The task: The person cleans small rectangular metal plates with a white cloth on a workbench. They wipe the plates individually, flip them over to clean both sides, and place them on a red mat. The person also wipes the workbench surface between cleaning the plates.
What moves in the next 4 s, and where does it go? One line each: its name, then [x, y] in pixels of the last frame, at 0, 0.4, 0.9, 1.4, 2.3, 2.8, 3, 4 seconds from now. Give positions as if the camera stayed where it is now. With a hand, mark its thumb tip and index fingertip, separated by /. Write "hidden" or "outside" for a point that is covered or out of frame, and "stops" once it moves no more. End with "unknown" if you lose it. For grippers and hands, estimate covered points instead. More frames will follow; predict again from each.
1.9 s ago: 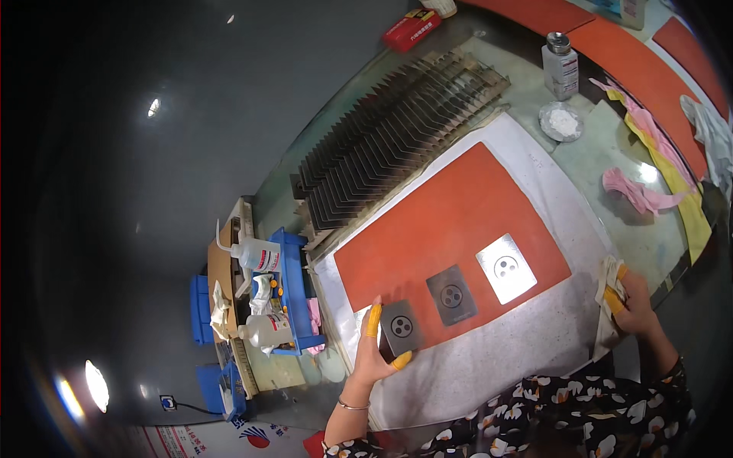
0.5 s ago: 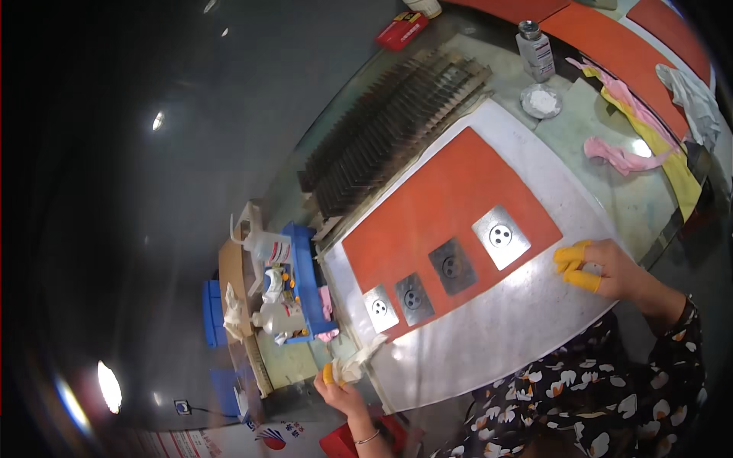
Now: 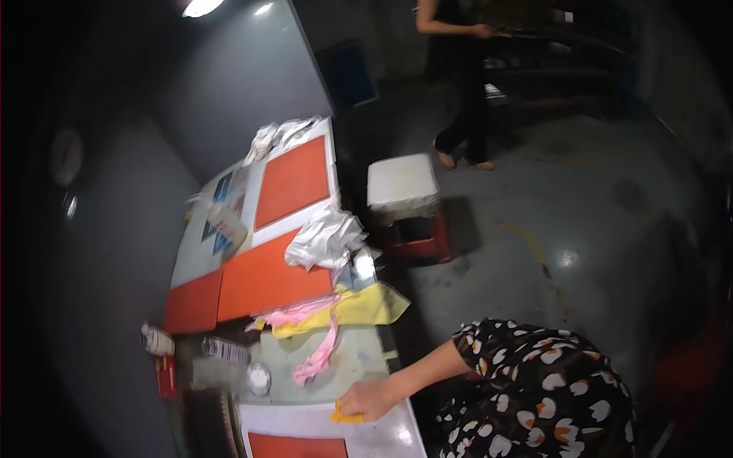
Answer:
left hand: outside [429, 437]/[404, 426] [456, 427]/[436, 413] [443, 433]/[424, 418] [426, 435]/[408, 422] outside outside outside
right hand: [348, 418]/[342, 416] [368, 408]/[363, 401] [362, 401]/[346, 394] [364, 405]/[349, 399] [374, 416]/[360, 410] [383, 413]/[366, 408] [385, 403]/[367, 402] [330, 434]/[308, 422]

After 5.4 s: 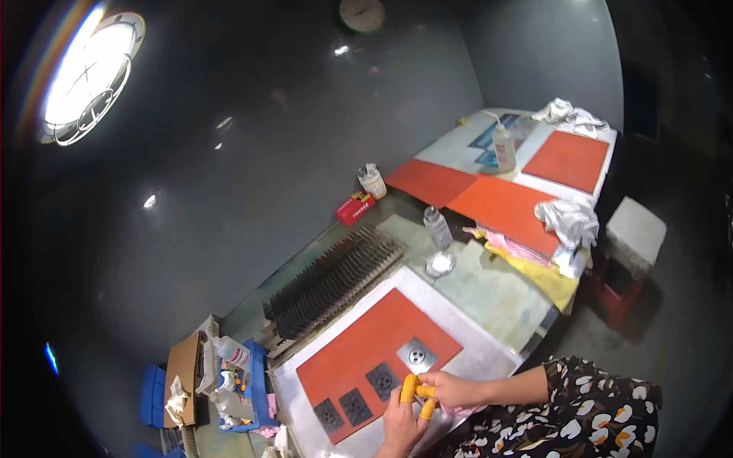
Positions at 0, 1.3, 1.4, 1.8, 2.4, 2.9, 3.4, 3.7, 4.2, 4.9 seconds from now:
pink cloth: [456, 410] [423, 419] [437, 399] [487, 371] [471, 386] [445, 199] [449, 221] [451, 232] [454, 250] [445, 299]
left hand: [431, 401]/[411, 379] [407, 409]/[436, 408] [427, 399]/[449, 399] [471, 395]/[458, 378] [468, 399]/[449, 380] [427, 436]/[418, 425] [423, 440]/[416, 428] [421, 445]/[415, 433] [419, 448]/[414, 435] [427, 443]/[419, 431]
right hand: [413, 388]/[407, 391] [424, 421]/[416, 409] [436, 393]/[433, 391] [468, 357]/[466, 363] [452, 377]/[452, 378] [445, 201]/[446, 196] [435, 214]/[429, 209] [431, 211]/[426, 207] [452, 256]/[453, 252] [453, 252]/[453, 249]

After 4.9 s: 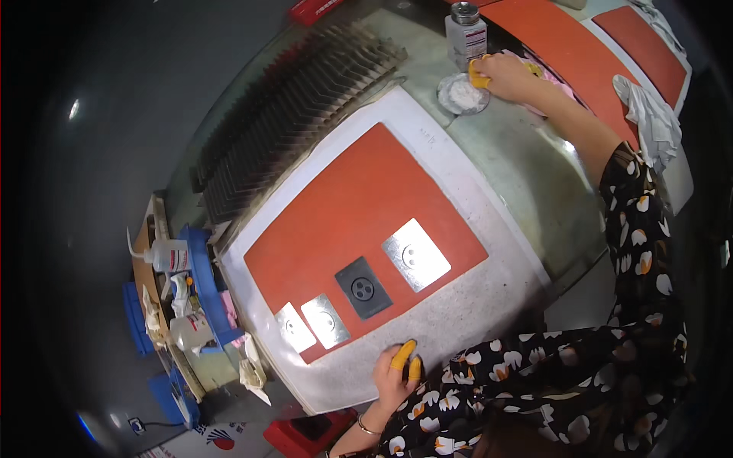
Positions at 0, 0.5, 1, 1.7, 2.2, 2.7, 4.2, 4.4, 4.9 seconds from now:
pink cloth: [471, 163] [452, 242] hidden hidden [493, 197] hidden hidden [466, 228] [496, 164]
left hand: [416, 361]/[408, 348] [433, 335]/[423, 309] [277, 338]/[262, 328] [284, 326]/[277, 316] [284, 330]/[279, 323] stops
right hand: [479, 79]/[478, 74] [455, 259]/[458, 244] [448, 264]/[452, 257] [425, 281]/[428, 274] [438, 256]/[438, 249] [424, 273]/[420, 268] [396, 233]/[398, 227] [409, 227]/[409, 222] [419, 221]/[421, 214]

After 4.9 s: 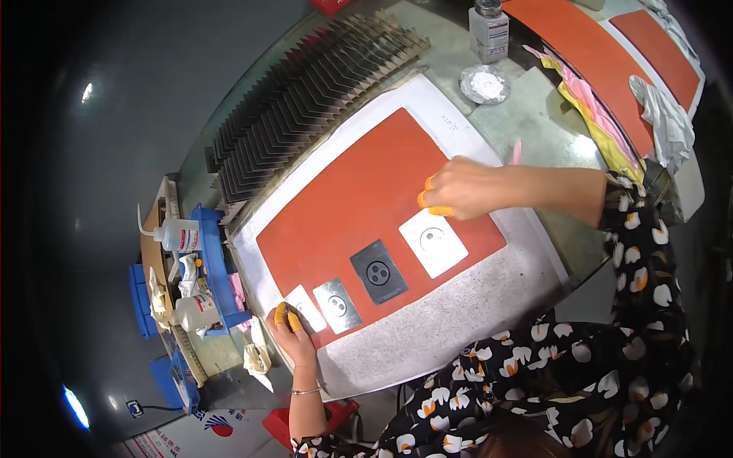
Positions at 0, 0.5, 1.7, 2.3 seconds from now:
pink cloth: [515, 155] [448, 182] [528, 52] hidden
right hand: [437, 207]/[440, 201] [459, 192]/[452, 189] [536, 81]/[539, 72] [495, 4]/outside

